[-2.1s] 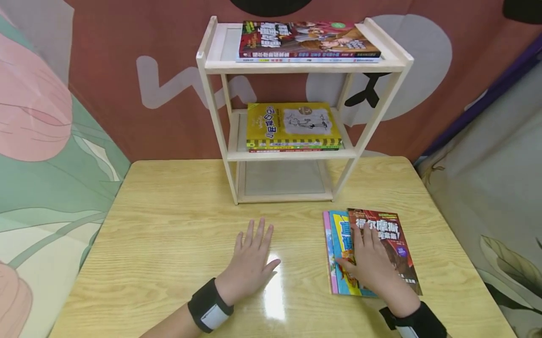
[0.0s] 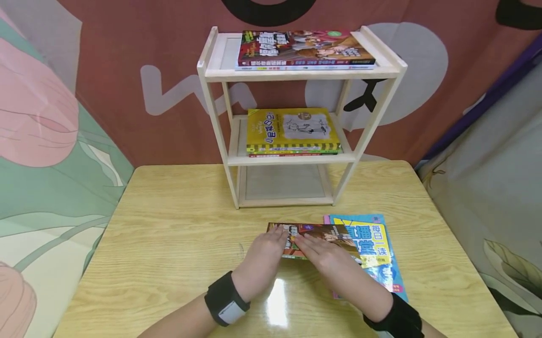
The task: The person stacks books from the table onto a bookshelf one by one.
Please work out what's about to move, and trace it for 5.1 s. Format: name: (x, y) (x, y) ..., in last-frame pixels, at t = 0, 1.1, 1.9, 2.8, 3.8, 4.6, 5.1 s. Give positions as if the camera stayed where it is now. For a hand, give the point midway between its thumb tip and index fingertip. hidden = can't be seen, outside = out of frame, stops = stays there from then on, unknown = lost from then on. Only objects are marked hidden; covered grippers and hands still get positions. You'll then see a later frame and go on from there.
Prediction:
dark red comic book: (313, 240) (294, 196) (297, 146) (293, 136) (290, 126) stops
left hand: (283, 242) (274, 200) (275, 147) (267, 156) (261, 134) (251, 122) (249, 124)
right hand: (313, 252) (330, 202) (329, 148) (324, 152) (326, 126) (344, 115) (344, 117)

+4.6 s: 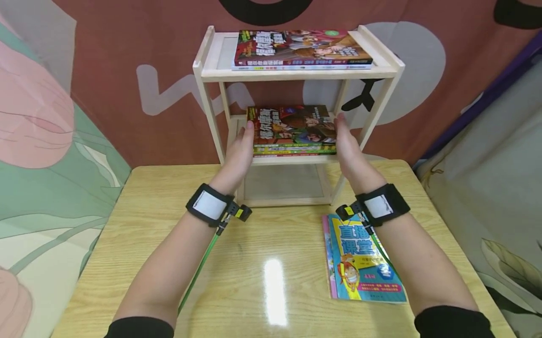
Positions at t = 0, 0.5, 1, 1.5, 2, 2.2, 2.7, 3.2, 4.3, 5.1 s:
blue and yellow book: (364, 256) (364, 256) (364, 256) (364, 256) (364, 256) (362, 255) (358, 255) (350, 248) (315, 246) (300, 241)
left hand: (248, 122) (246, 124) (268, 178) (282, 226) (279, 233) (280, 234) (279, 232) (279, 231) (289, 248) (281, 241)
right hand: (341, 114) (342, 117) (339, 157) (333, 228) (345, 255) (345, 260) (339, 264) (334, 263) (311, 254) (324, 247)

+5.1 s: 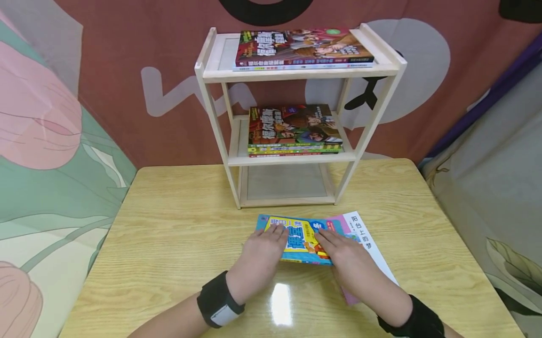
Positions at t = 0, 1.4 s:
blue and yellow book: (301, 239) (327, 124)
left hand: (284, 240) (292, 138)
right hand: (327, 247) (360, 132)

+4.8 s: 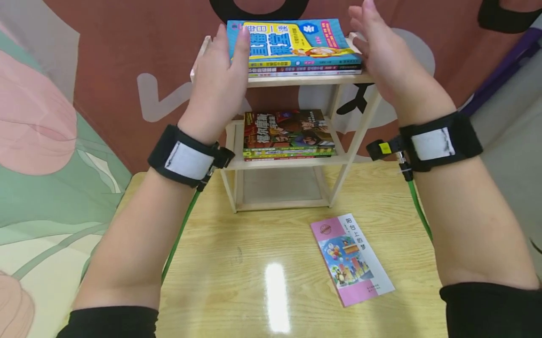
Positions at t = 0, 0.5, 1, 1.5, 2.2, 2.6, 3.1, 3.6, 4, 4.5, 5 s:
pink and white book: (351, 258) (351, 258) (351, 258) (351, 258) (351, 258) (351, 258) (344, 255) (340, 249) (332, 245) (326, 243) (314, 249)
left hand: (238, 28) (227, 27) (226, 30) (233, 89) (270, 223) (270, 245) (268, 244) (267, 240) (269, 241) (276, 245) (290, 254)
right hand: (359, 7) (357, 5) (354, 14) (339, 60) (316, 212) (316, 261) (335, 270) (338, 268) (334, 260) (334, 255) (316, 258)

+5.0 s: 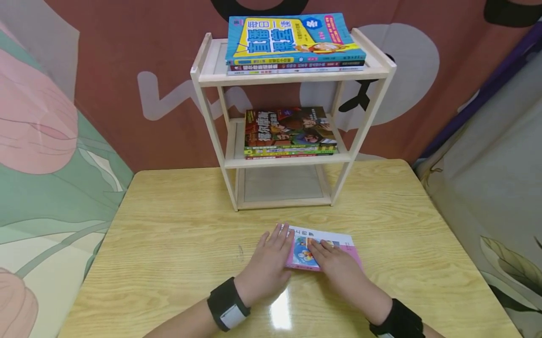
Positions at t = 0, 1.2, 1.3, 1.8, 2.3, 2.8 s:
pink and white book: (318, 249) (293, 249) (292, 246) (294, 226) (311, 165) (320, 92)
left hand: (294, 252) (273, 248) (272, 245) (271, 232) (280, 175) (278, 106)
right hand: (321, 257) (321, 250) (321, 247) (332, 223) (351, 166) (357, 96)

